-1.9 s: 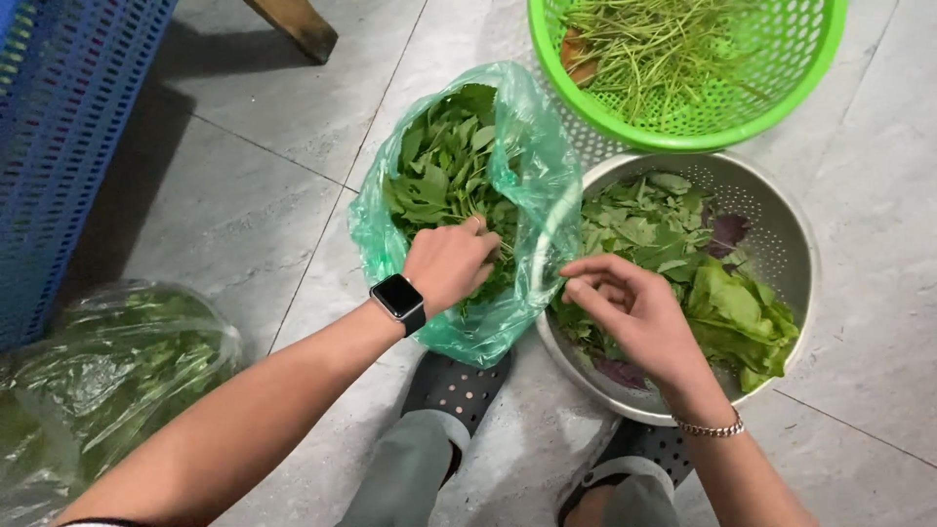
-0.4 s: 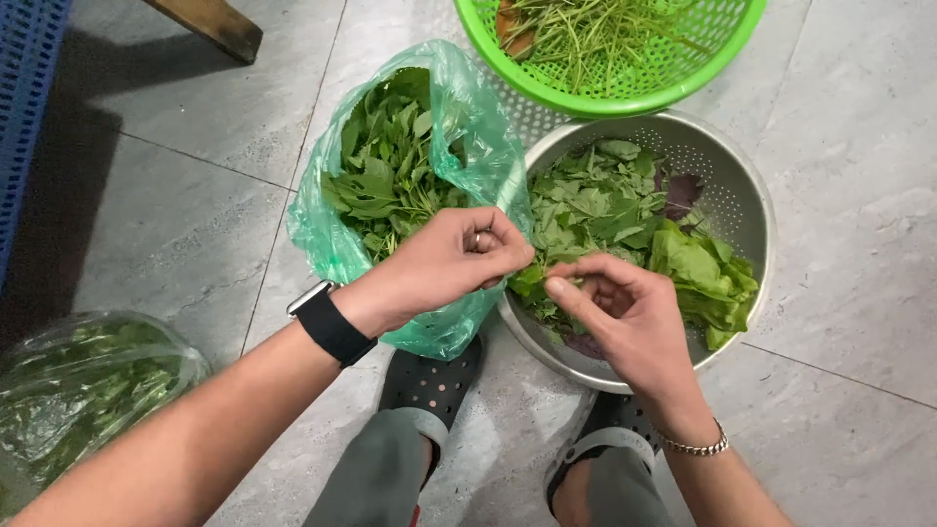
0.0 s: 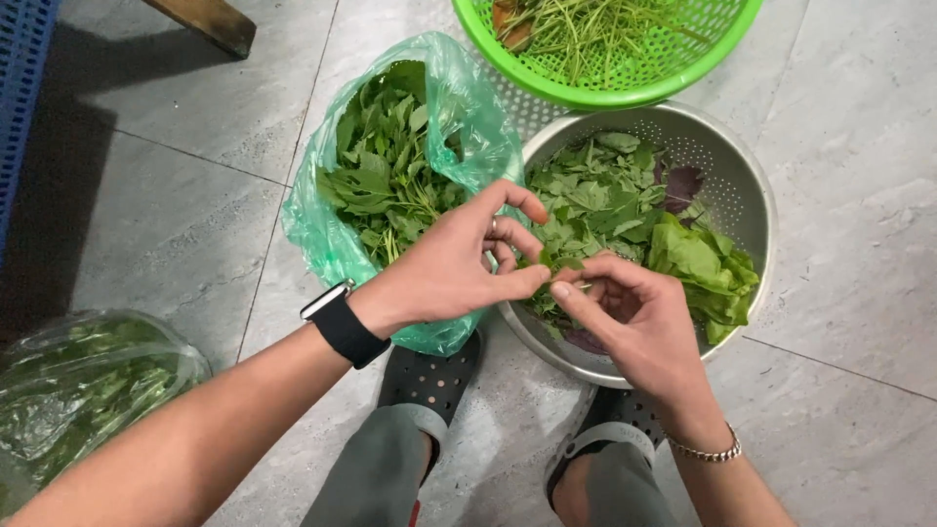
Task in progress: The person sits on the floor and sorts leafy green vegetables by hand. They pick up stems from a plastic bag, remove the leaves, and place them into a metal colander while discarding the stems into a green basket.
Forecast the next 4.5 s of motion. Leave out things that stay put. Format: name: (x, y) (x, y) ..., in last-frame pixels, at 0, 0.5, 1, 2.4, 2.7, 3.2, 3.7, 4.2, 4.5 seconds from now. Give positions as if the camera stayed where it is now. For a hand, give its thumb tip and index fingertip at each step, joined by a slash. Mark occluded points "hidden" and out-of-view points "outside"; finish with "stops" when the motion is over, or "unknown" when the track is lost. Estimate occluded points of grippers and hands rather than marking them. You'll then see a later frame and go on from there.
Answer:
small leafy green sprig: (553, 272) (549, 277) (572, 267) (567, 275) (567, 271) (612, 200) hidden hidden hidden
left hand: (539, 280)/(541, 217) (532, 285)/(550, 226) (555, 264)/(564, 257) (560, 275)/(556, 267) (546, 259)/(548, 258) (504, 201)/(497, 203) (401, 191)/(417, 198) (389, 201)/(405, 208) (393, 204)/(409, 210)
right hand: (557, 299)/(561, 284) (553, 299)/(556, 286) (578, 284)/(578, 280) (579, 287)/(568, 287) (586, 283)/(573, 279) (617, 200)/(622, 195) (560, 103)/(569, 65) (474, 249)/(468, 249) (477, 230)/(477, 238)

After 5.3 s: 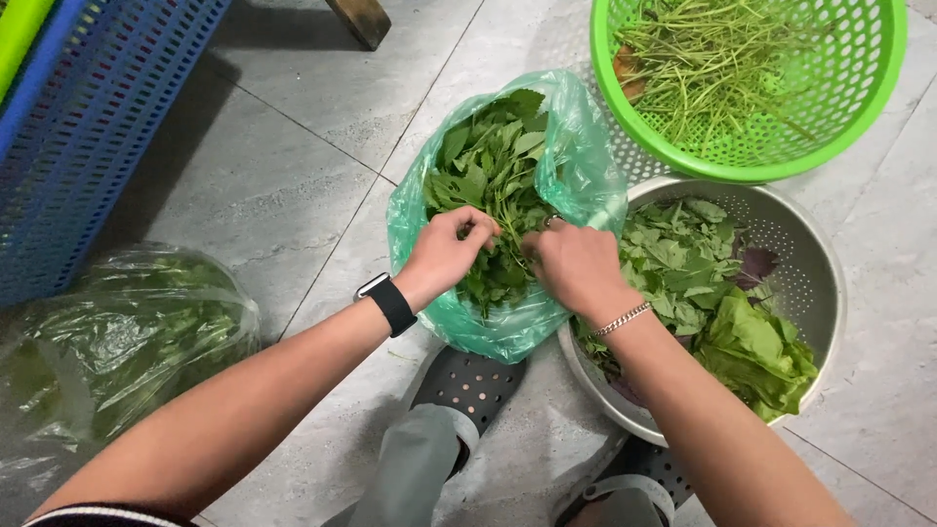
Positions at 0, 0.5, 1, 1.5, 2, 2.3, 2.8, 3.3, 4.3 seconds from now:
leafy green sprig: hidden hidden (574, 247) (595, 246) (579, 249) (573, 251) (578, 260) (562, 258) (535, 277)
left hand: (489, 223)/(499, 233) (491, 223)/(503, 233) (530, 242)/(542, 239) (551, 282)/(569, 266) (550, 290)/(570, 262) (544, 291)/(560, 267) (530, 291)/(540, 274) (521, 293)/(541, 265) (498, 236)/(502, 256)
right hand: (541, 270)/(537, 263) (540, 274)/(537, 270) (591, 278)/(600, 261) (614, 262)/(617, 251) (593, 267)/(607, 238) (594, 259)/(598, 245) (613, 265)/(620, 251) (595, 284)/(596, 280) (587, 322)/(581, 310)

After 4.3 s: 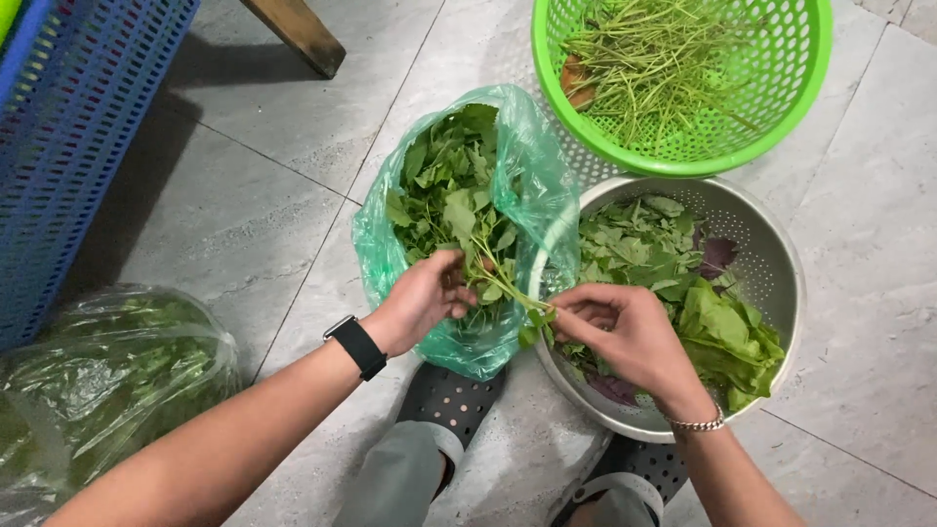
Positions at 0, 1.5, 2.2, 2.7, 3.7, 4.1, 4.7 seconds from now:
leafy green sprig: (501, 284) (531, 301) (640, 319) (641, 324) (666, 332) stops
left hand: (463, 247)/(469, 266) (527, 305)/(532, 285) (646, 320)/(652, 295) (638, 327)/(639, 311) (658, 331)/(660, 320) (652, 337)/(648, 333) (658, 318)/(664, 296)
right hand: (553, 324)/(548, 312) (574, 287)/(576, 260) (665, 350)/(659, 345) (659, 350)/(650, 355) (678, 341)/(657, 346) (670, 345)/(649, 345) (684, 340)/(661, 353)

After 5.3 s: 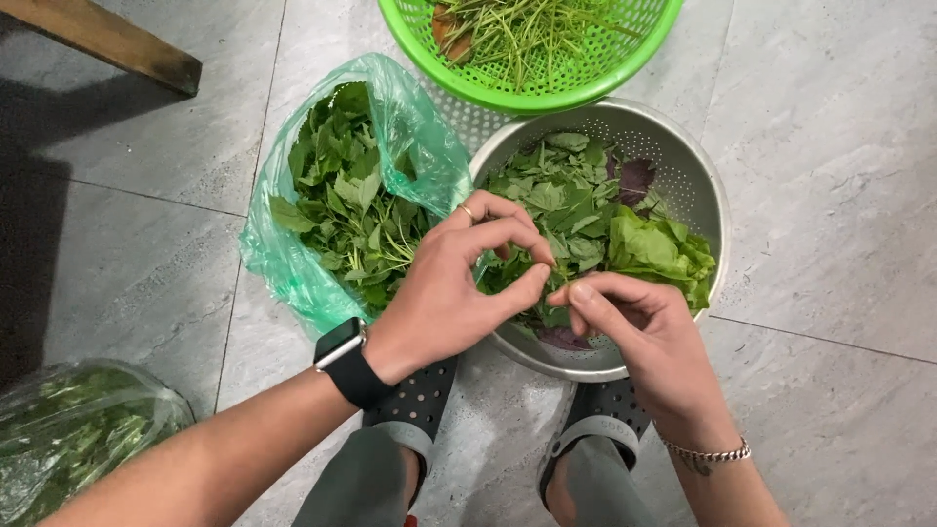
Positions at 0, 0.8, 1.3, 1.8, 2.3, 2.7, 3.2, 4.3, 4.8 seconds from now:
leafy green sprig: (559, 281) (558, 277) (550, 276) (548, 273) (554, 273) (556, 273) (554, 275) (545, 283) (589, 256)
left hand: (546, 274)/(548, 265) (552, 292)/(548, 274) (546, 285)/(544, 277) (541, 284)/(543, 275) (535, 248)/(536, 253) (535, 242)/(550, 248) (547, 280)/(545, 273) (537, 284)/(532, 277) (535, 242)/(526, 245)
right hand: (570, 290)/(550, 307) (568, 295)/(558, 290) (563, 294)/(553, 290) (561, 292)/(550, 292) (570, 287)/(556, 282) (568, 288)/(558, 281) (564, 291)/(556, 285) (549, 299)/(549, 287) (604, 278)/(600, 270)

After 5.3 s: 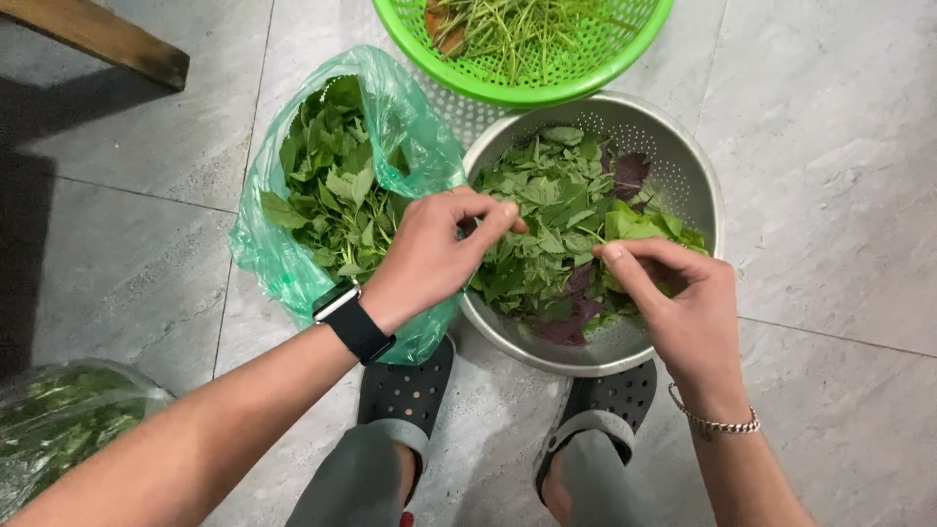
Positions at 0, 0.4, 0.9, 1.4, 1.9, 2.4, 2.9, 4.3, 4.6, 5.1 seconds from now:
leafy green sprig: (589, 236) (571, 191) hidden hidden hidden hidden hidden hidden hidden hidden
long branched leafy sprig: hidden hidden hidden (404, 249) (412, 247) (388, 225) (394, 256) (603, 267) (600, 257) (591, 359)
left hand: (515, 208)/(520, 224) (532, 249)/(521, 244) (540, 271)/(535, 279) (504, 333)/(547, 305) (512, 365)/(519, 363) (519, 364)/(530, 365) (513, 386)/(508, 393) (576, 292)/(575, 259) (569, 282)/(568, 263) (565, 267)/(568, 244)
right hand: (593, 247)/(592, 247) (581, 193)/(579, 197) (592, 51)/(589, 28) (454, 256)/(460, 247) (460, 260)/(477, 257) (455, 263)/(463, 270) (464, 289)/(465, 291) (662, 314)/(656, 293) (680, 302)/(673, 295) (664, 310)/(654, 309)

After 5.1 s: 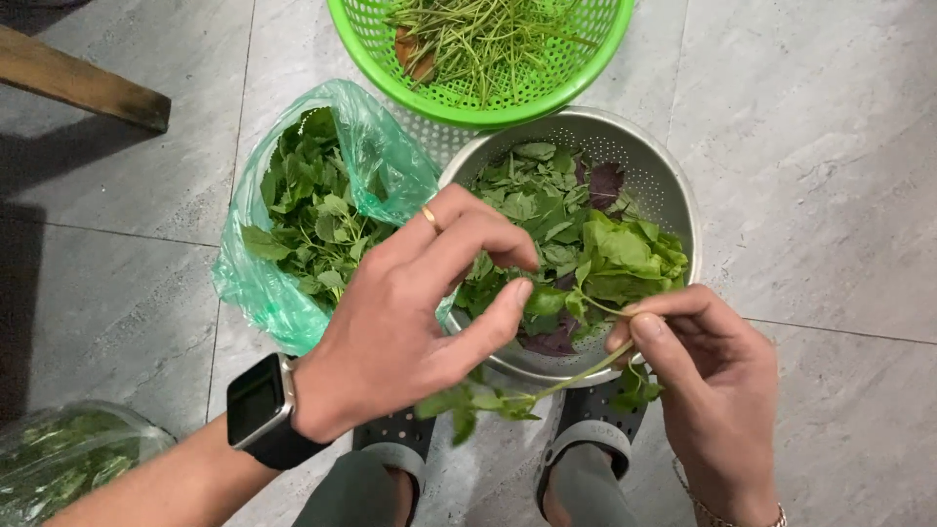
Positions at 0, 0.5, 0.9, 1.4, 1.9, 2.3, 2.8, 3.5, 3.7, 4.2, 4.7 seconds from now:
long branched leafy sprig: (564, 373) (591, 353) (607, 352) (635, 339) (641, 330) (649, 330) (623, 334) (606, 331) (609, 336) (620, 310) (616, 316)
left hand: (524, 287)/(527, 264) (552, 307)/(551, 287) (570, 304)/(569, 284) (579, 284)/(579, 272) (608, 286)/(610, 273) (614, 288)/(619, 278) (596, 270)/(604, 235) (572, 260)/(585, 245) (573, 292)/(575, 272) (598, 329)/(592, 323) (593, 338)/(591, 328)
right hand: (634, 319)/(626, 320) (624, 339)/(620, 332) (632, 344)/(625, 336) (681, 340)/(679, 331) (676, 330)/(674, 322) (674, 332)/(670, 325) (665, 324)/(660, 322) (649, 320)/(642, 320) (655, 300)/(647, 301) (681, 300)/(665, 283) (661, 312)/(652, 299)

